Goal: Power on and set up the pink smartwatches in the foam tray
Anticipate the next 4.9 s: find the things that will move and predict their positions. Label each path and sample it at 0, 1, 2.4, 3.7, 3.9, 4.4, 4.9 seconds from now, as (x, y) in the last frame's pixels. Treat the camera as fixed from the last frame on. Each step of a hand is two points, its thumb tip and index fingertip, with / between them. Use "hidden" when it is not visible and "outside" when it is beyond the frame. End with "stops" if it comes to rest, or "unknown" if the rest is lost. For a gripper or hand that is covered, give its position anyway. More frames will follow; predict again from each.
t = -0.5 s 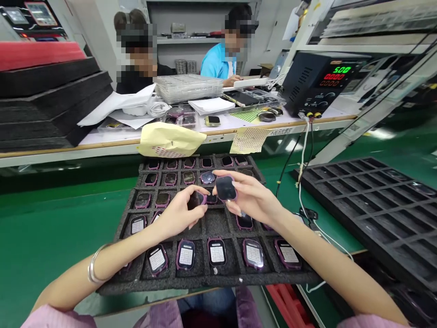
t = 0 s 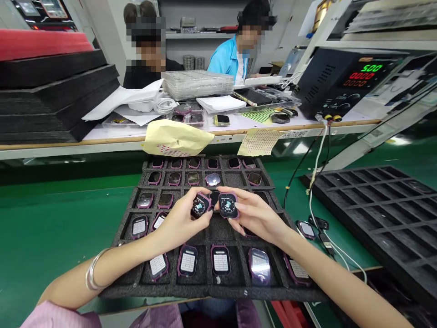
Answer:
pink smartwatch: (228, 205) (230, 211) (229, 209) (234, 208) (227, 214) (221, 227) (221, 227)
pink smartwatch: (199, 206) (202, 207) (201, 205) (206, 205) (205, 206) (205, 209) (208, 214)
left hand: (210, 211)/(212, 194) (207, 213)/(211, 199) (212, 213)/(211, 196) (213, 206)/(213, 196) (214, 205)/(213, 196) (214, 206)/(213, 198) (220, 217)/(214, 203)
right hand: (234, 205)/(218, 187) (234, 213)/(220, 195) (234, 211)/(220, 190) (235, 206)/(225, 188) (226, 228)/(217, 195) (237, 218)/(235, 216) (244, 229)/(242, 217)

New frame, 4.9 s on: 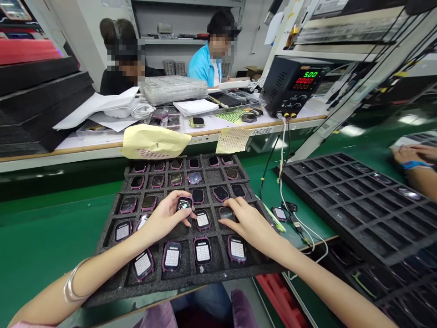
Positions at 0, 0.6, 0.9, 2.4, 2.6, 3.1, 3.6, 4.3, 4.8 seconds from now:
pink smartwatch: (184, 206) (178, 199) (181, 203) (178, 208) (176, 208) (174, 206) (171, 205) (174, 203) (180, 204)
pink smartwatch: (227, 215) (200, 192) (205, 200) (202, 202) (203, 202) (203, 202) (204, 201) (202, 203) (204, 199)
left hand: (197, 208)/(193, 197) (187, 198)/(188, 191) (189, 203)/(190, 195) (185, 213)/(189, 200) (184, 212)/(189, 200) (182, 210)/(187, 197) (180, 208)/(183, 196) (186, 207)/(185, 194) (183, 208)/(188, 193)
right hand: (223, 219)/(222, 208) (194, 195)/(197, 191) (201, 194)/(194, 192) (207, 200)/(196, 191) (207, 200)/(196, 191) (207, 201)/(196, 192) (208, 201)/(198, 191) (206, 201)/(195, 193) (207, 194)/(197, 190)

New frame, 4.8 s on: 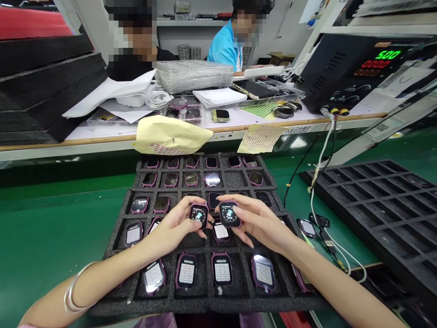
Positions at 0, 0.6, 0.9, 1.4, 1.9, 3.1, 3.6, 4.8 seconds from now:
pink smartwatch: (199, 215) (202, 218) (203, 220) (202, 221) (203, 225) (202, 224) (205, 214) (201, 220)
pink smartwatch: (229, 214) (232, 219) (235, 220) (233, 224) (245, 229) (253, 235) stops
pink smartwatch: hidden hidden hidden hidden hidden (278, 230) (255, 202) (244, 218)
left hand: (202, 222)/(207, 203) (201, 230)/(210, 206) (208, 224)/(211, 210) (209, 224)/(211, 211) (208, 241)/(211, 210) (212, 237)/(210, 211) (217, 224)/(219, 203) (210, 224)/(212, 211)
right hand: (232, 208)/(219, 199) (231, 219)/(221, 202) (230, 216)/(223, 205) (236, 231)/(222, 209) (238, 233)/(234, 215) (276, 232)/(275, 223) (261, 199)/(244, 185) (252, 217)/(233, 200)

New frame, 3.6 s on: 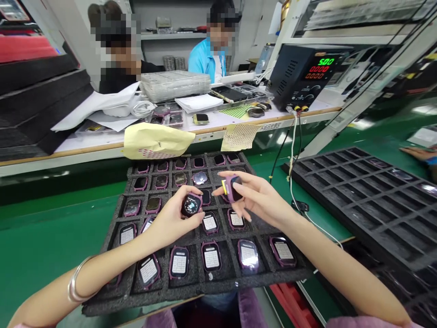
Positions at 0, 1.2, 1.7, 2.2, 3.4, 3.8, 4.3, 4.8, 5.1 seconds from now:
pink smartwatch: (191, 205) (188, 211) (184, 212) (179, 212) (192, 204) (195, 207) stops
pink smartwatch: (231, 189) (226, 202) (244, 215) (236, 207) (218, 198) (222, 201) (222, 202) (252, 205) (260, 217)
left hand: (202, 212)/(202, 195) (196, 214)/(198, 203) unknown
right hand: (234, 185)/(221, 176) (230, 202)/(215, 190) (236, 218)/(218, 202) (233, 211)/(216, 196) (223, 199)/(211, 187) (223, 205)/(213, 189) (222, 202)/(213, 190) (251, 217)/(242, 187) (261, 226)/(252, 205)

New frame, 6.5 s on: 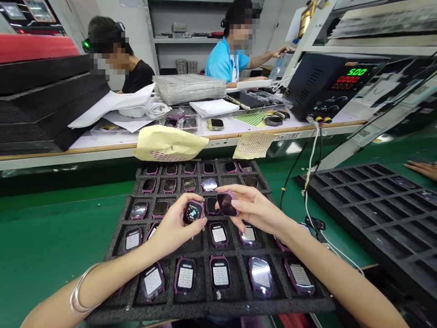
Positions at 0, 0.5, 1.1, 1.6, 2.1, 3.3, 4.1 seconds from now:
pink smartwatch: (227, 203) (234, 206) (237, 205) (236, 205) (239, 203) (231, 205) (249, 204)
left hand: (205, 217)/(203, 200) (200, 225)/(203, 212) (200, 224)/(202, 211) (200, 224)/(202, 212) (200, 223)/(201, 212) (202, 220)/(208, 201) (202, 217)/(202, 197)
right hand: (233, 203)/(217, 189) (239, 204)/(222, 189) (242, 205)/(224, 189) (240, 205)/(225, 189) (244, 203)/(228, 188) (231, 209)/(223, 192) (245, 217)/(238, 193)

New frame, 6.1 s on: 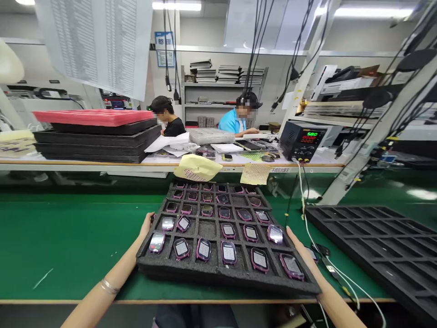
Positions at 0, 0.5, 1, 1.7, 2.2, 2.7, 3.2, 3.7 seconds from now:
black foam tray of watches: (218, 232) (220, 238) (217, 242) stops
pink smartwatch: hidden hidden hidden (211, 201) (210, 207) (209, 210) (208, 212) (206, 215)
pink smartwatch: (244, 215) (244, 215) (244, 215) (238, 194) (231, 200) (231, 203) (230, 206) (234, 208)
right hand: (279, 228)/(266, 225) (284, 228)/(274, 225) (284, 222)/(277, 220) (233, 193)/(230, 195) (233, 200)/(224, 194) (234, 201)/(223, 196) (234, 207)/(223, 200) (236, 208)/(224, 201)

